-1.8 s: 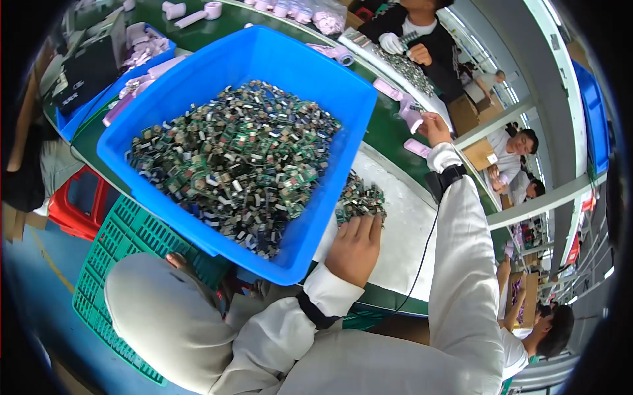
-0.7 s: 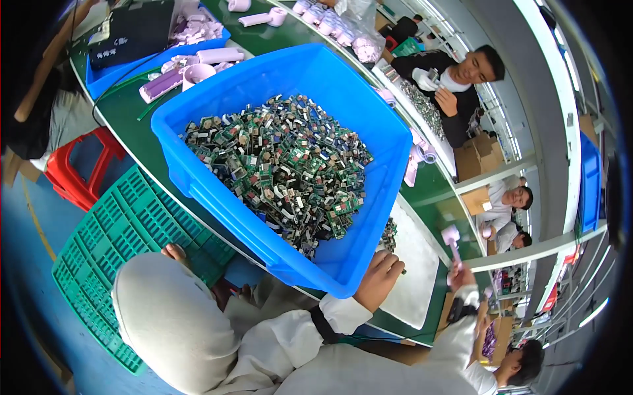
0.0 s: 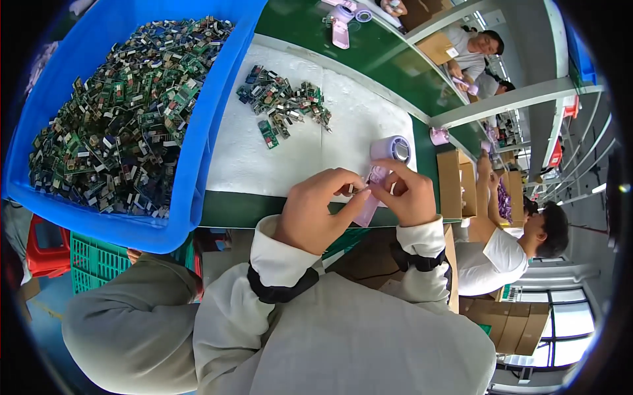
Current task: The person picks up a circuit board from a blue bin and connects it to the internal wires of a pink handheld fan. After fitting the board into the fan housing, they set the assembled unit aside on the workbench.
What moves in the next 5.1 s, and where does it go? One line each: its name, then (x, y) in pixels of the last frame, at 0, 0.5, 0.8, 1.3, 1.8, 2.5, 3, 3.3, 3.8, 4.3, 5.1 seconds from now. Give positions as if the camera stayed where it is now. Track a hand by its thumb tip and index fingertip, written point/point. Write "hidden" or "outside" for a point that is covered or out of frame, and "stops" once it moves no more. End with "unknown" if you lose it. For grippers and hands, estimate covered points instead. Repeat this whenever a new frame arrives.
pink handheld fan: (381, 176) (380, 176) (384, 174) (380, 174) (380, 177) (378, 185) (372, 188) (373, 185) (375, 183) (371, 186) (410, 155)
small green circuit board: (354, 188) (364, 221) (345, 183) (353, 177) (364, 183) (367, 193) (366, 199) (366, 191) (367, 190) (368, 194) (416, 145)
left hand: (359, 196)/(361, 182) (365, 232)/(371, 214) (350, 195)/(345, 177) (350, 189)/(351, 169) (355, 192)/(363, 172) (355, 201)/(366, 184) (353, 209)/(364, 191) (357, 202)/(366, 184) (357, 200)/(366, 181) (354, 206)/(370, 187) (308, 175)/(309, 148)
right hand: (372, 189)/(379, 178) (366, 186)/(366, 173) (367, 189)/(366, 175) (364, 193)/(364, 178) (367, 196)/(368, 185) (368, 202)/(372, 190) (366, 208)/(370, 196) (367, 204)/(370, 193) (372, 203)/(374, 192) (370, 205)/(375, 195) (418, 146)/(413, 149)

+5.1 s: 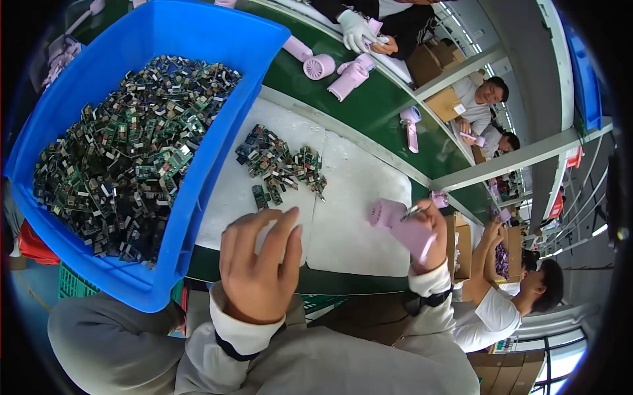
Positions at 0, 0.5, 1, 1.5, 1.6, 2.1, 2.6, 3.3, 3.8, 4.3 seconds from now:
pink handheld fan: (402, 225) (381, 108) (388, 110) (396, 112) stops
pink handheld fan: hidden hidden hidden hidden hidden hidden (424, 97) (364, 217) (348, 225) (343, 245)
small green circuit board: (410, 211) (394, 101) hidden hidden hidden hidden hidden hidden hidden hidden
small green circuit board: (260, 197) (260, 197) (260, 197) (260, 197) (260, 197) (260, 197) (258, 197) (276, 223) (275, 220) (283, 224)
left hand: (296, 240)/(299, 217) (272, 222)/(269, 206) (270, 227)/(270, 213) (273, 227)/(273, 215) (271, 226)/(270, 213) (270, 228)/(269, 212) (269, 229)/(268, 215) (273, 232)/(275, 211) (269, 232)/(270, 214) (265, 247)/(272, 220)
right hand: (413, 212)/(408, 214) (393, 107)/(395, 105) (357, 76)/(356, 69) (405, 68)/(406, 67) (398, 76)/(403, 74) (371, 86)/(381, 73) (443, 87)/(449, 91) (372, 248)/(372, 246) (340, 241)/(338, 221) (337, 263)/(334, 253)

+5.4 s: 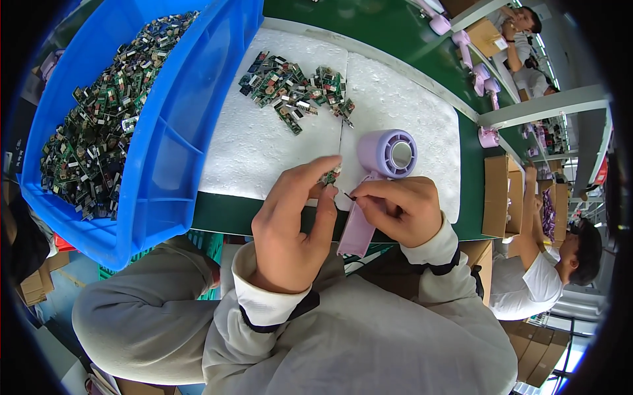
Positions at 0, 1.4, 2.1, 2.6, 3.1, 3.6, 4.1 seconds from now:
small green circuit board: (329, 178) (361, 199) (366, 207) (372, 212) (367, 206) (363, 197) (368, 194)
left hand: (331, 196)/(339, 167) (347, 211)/(352, 188) (350, 218)/(360, 196) (354, 223)/(365, 204) (353, 214)/(360, 193) (348, 207)/(356, 186) (348, 205)/(356, 183)
right hand: (366, 200)/(359, 191) (374, 205)/(371, 197) (376, 209)/(376, 199) (375, 216)/(377, 202) (377, 215)/(378, 199) (373, 222)/(373, 212) (379, 199)/(379, 186)

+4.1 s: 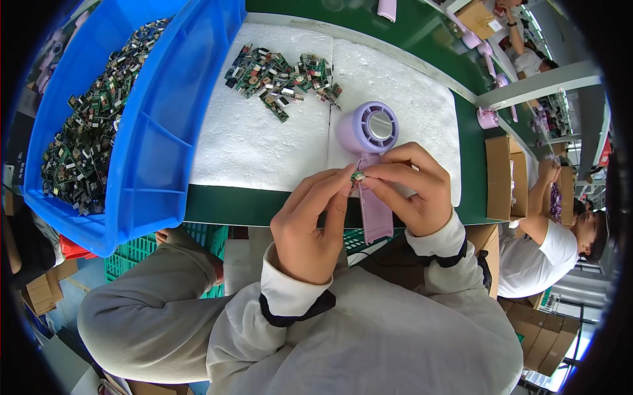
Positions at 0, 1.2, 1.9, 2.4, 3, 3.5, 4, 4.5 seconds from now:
pink handheld fan: (371, 166) (370, 167) (441, 74) outside stops
pink handheld fan: hidden hidden hidden hidden (446, 33) (402, 113) (360, 157) (374, 175)
small green circuit board: hidden hidden hidden hidden hidden (275, 132) (259, 153) (342, 177)
left hand: (340, 191)/(346, 167) (351, 203)/(365, 175) (299, 125)/(292, 104) (297, 126)/(286, 118) (289, 128)/(284, 119) (277, 150)/(268, 123) (265, 164)/(250, 138) (333, 194)/(333, 165)
right hand: (372, 184)/(371, 169) (369, 192)/(371, 178) (467, 65)/(452, 62) outside (445, 35)/(441, 42) (415, 163)/(408, 157) (362, 182)/(348, 163) (364, 196)/(357, 181)

